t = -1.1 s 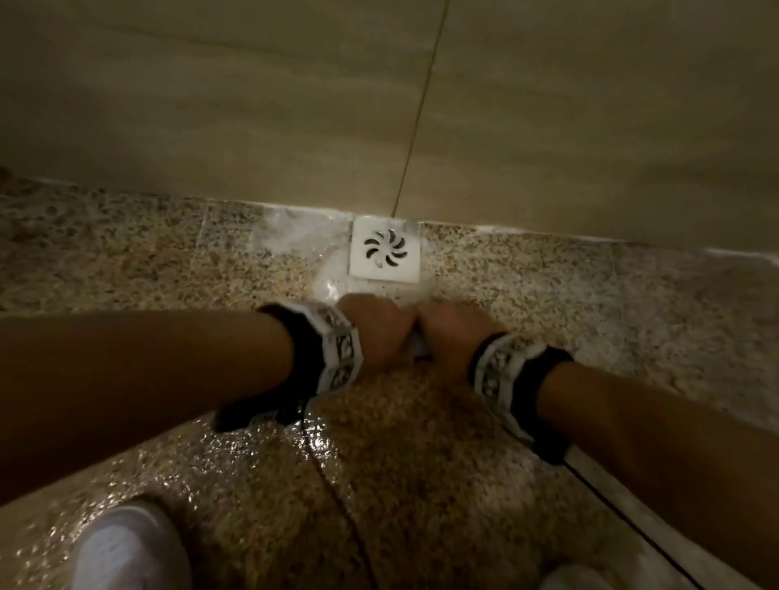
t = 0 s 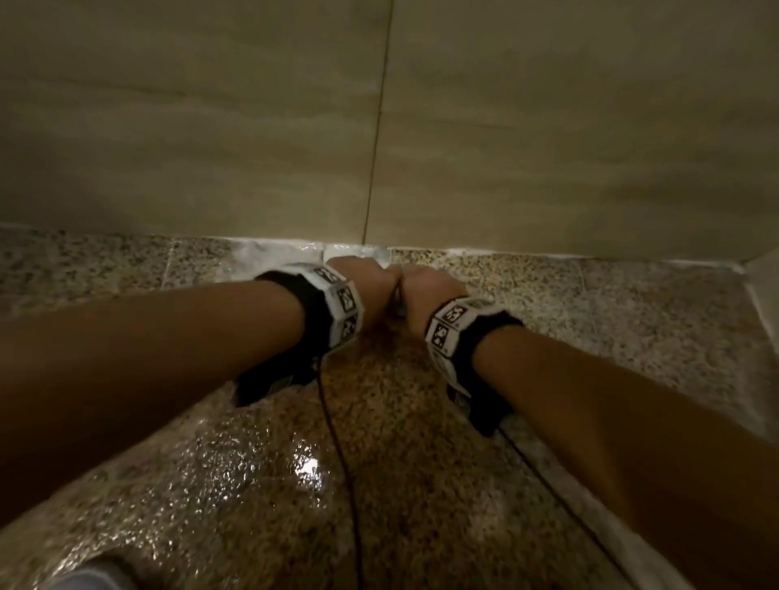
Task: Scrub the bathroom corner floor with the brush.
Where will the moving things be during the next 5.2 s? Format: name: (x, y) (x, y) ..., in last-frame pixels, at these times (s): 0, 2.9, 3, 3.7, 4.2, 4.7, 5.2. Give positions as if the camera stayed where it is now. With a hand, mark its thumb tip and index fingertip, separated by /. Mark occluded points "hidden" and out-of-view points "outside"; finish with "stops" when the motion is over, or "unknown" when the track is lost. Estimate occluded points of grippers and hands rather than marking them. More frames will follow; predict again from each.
blue and grey scrub brush: (398, 300) (369, 265) (374, 271) (364, 286) (353, 309) (282, 330) (304, 362)
left hand: (391, 305)/(389, 275) (348, 269)/(343, 263) (356, 282)/(352, 272) (350, 285)/(344, 273) (343, 323)/(331, 296) (265, 343)/(255, 315) (294, 385)/(284, 350)
right hand: (385, 313)/(399, 284) (361, 293)/(375, 266) (361, 302)/(378, 274) (361, 306)/(375, 271) (343, 336)/(353, 293) (272, 358)/(292, 328) (301, 386)/(312, 358)

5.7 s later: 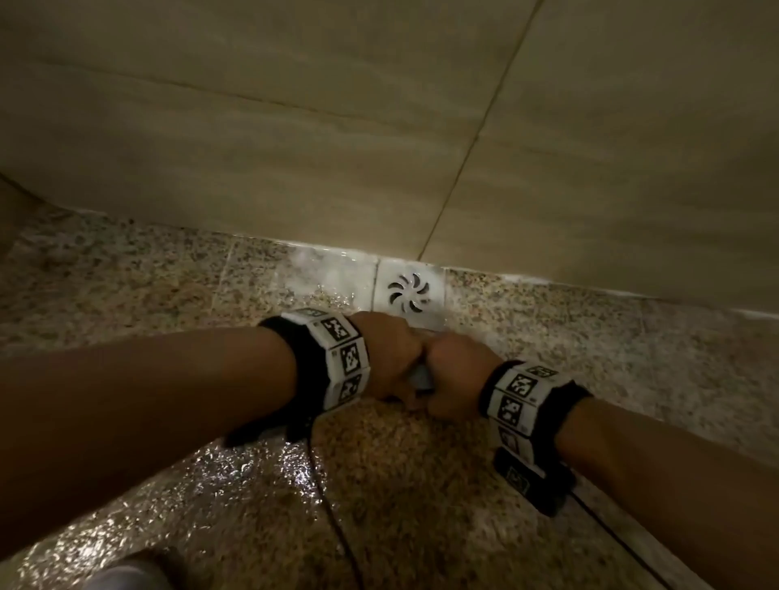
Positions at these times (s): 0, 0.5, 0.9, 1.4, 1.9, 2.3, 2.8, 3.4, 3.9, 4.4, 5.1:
blue and grey scrub brush: (420, 375) (463, 353) (539, 331) (534, 349) (469, 288) (640, 320) (488, 281) (535, 294) (546, 291) (507, 288) (511, 284)
left hand: (410, 393)/(402, 365) (452, 370)/(459, 343) (542, 320)/(539, 287) (499, 308)/(490, 290) (433, 263)/(419, 258) (523, 281)/(505, 281) (464, 279)/(454, 275) (435, 275)/(423, 269) (522, 296)/(505, 281) (498, 283)/(478, 278) (495, 277)/(467, 287)
right hand: (413, 400)/(413, 373) (450, 387)/(455, 352) (505, 343)/(526, 323) (511, 331)/(543, 338) (442, 271)/(457, 298) (625, 292)/(641, 330) (466, 289)/(493, 284) (527, 305)/(551, 288) (561, 303)/(565, 291) (519, 290)/(518, 286) (526, 274)/(525, 291)

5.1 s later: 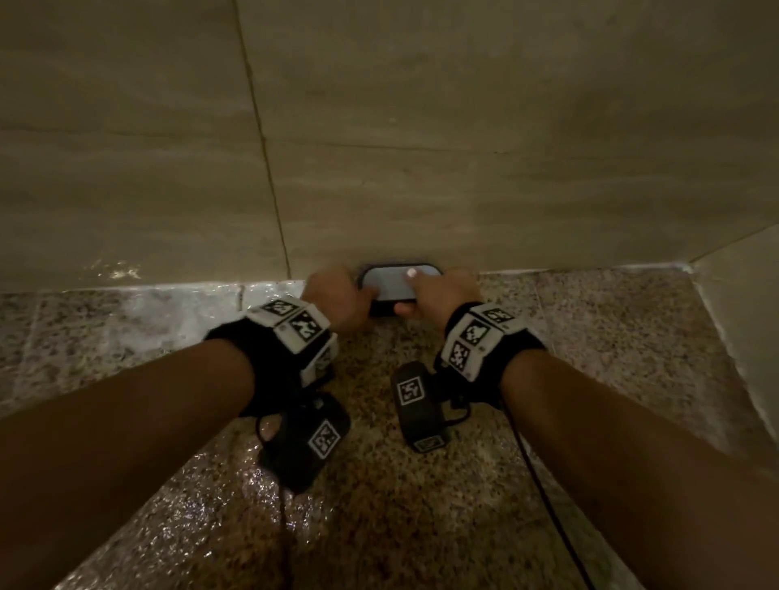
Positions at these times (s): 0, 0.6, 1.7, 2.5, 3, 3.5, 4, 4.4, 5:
blue and grey scrub brush: (398, 286) (404, 285) (307, 290) (565, 276) (473, 278) (359, 298) (534, 298) (578, 285) hidden
left hand: (376, 284)/(351, 298) (380, 277)/(359, 284) (289, 276)/(269, 321) (550, 260)/(538, 286) (467, 256)/(442, 273) (347, 273)/(328, 320) (516, 260)/(515, 298) (491, 263)/(477, 293) (343, 262)/(329, 292)
right hand: (411, 272)/(416, 289) (417, 275)/(419, 289) (318, 271)/(325, 287) (578, 271)/(572, 266) (489, 258)/(502, 258) (362, 281)/(368, 296) (517, 289)/(549, 285) (557, 269)/(590, 274) (304, 315)/(331, 288)

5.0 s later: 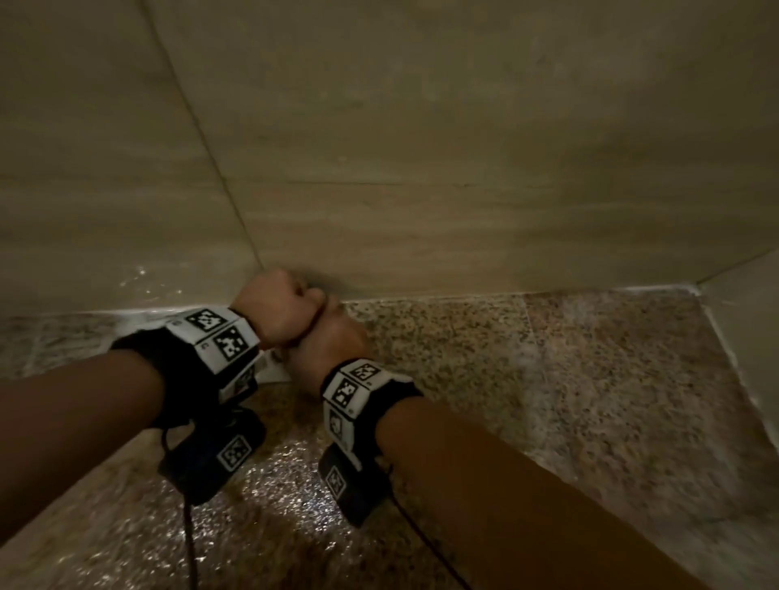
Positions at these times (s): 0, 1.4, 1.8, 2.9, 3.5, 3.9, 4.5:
blue and grey scrub brush: hidden (130, 357) (202, 328) (199, 365) (59, 371) outside (58, 342)
left hand: (320, 288)/(304, 317) (104, 338)/(90, 352) (102, 316)/(87, 345) (119, 316)/(97, 333) outside outside (40, 329)/(18, 363)
right hand: (283, 339)/(313, 312) (120, 390)/(151, 336) (183, 361)/(217, 307) (180, 396)/(217, 336) outside/(93, 334) outside (35, 353)/(65, 364)

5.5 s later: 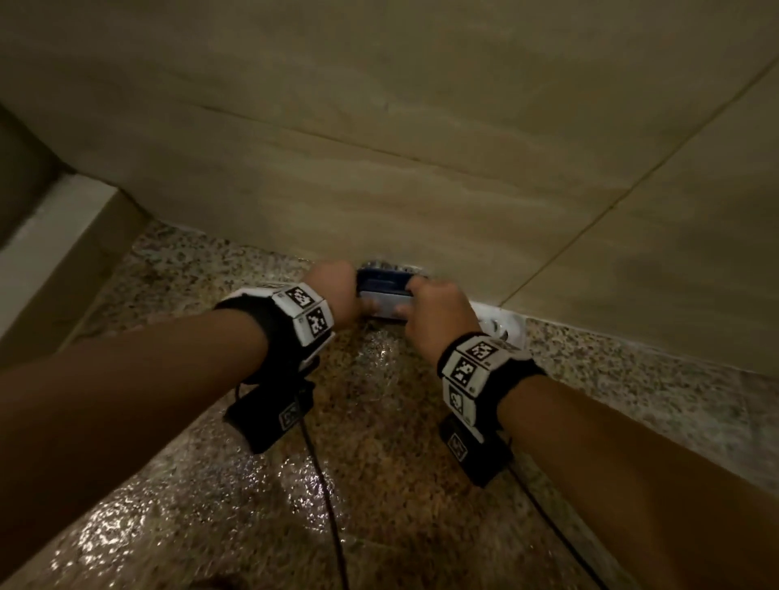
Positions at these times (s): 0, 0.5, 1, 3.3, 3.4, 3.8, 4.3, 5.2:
blue and grey scrub brush: (388, 292) (405, 295) (387, 289) (467, 309) (435, 301) (582, 337) (462, 307) (439, 334)
left hand: (377, 303)/(350, 299) (390, 280)/(370, 313) (370, 281)/(359, 298) unknown
right hand: (399, 301)/(404, 284) (412, 288)/(422, 311) (398, 277)/(410, 302) (481, 301)/(484, 307) (458, 291)/(454, 303) (592, 327)/(587, 344) (479, 299)/(468, 318) (439, 332)/(447, 338)

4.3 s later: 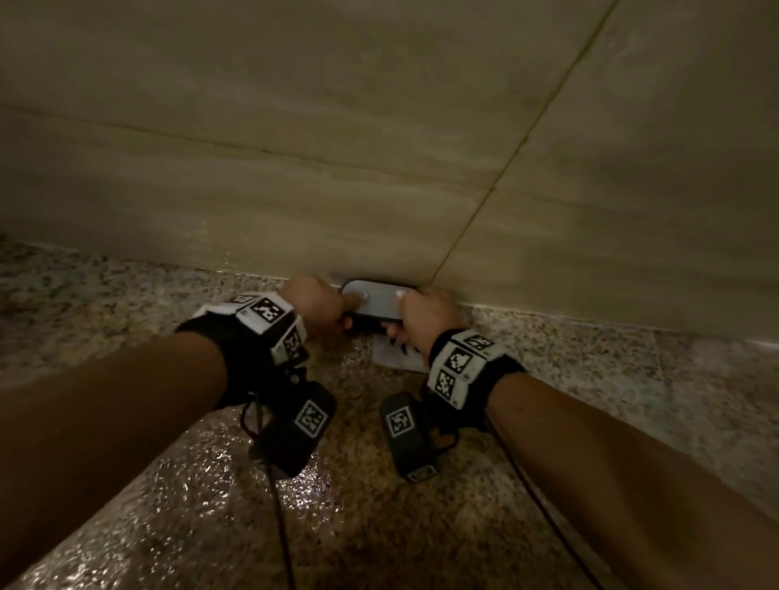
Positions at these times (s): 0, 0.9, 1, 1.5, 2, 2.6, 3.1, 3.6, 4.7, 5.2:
blue and grey scrub brush: (379, 303) (353, 336) (339, 322) (301, 300) (484, 329) (465, 321) (427, 364) (447, 345) (582, 351) (623, 345)
left hand: (367, 290)/(349, 323) (340, 316)/(310, 358) (332, 297)/(307, 343) (296, 286)/(283, 330) (475, 316)/(454, 342) (426, 309)/(412, 331) (390, 312)/(376, 335) (397, 307)/(384, 333) unknown
right hand: (397, 292)/(387, 313) (353, 334)/(366, 337) (325, 341)/(352, 330) (294, 303)/(326, 295) (479, 324)/(494, 338) (468, 307)/(473, 313) (442, 355)/(442, 356) (456, 345)/(459, 362) (564, 355)/(592, 374) (608, 351)/(631, 354)

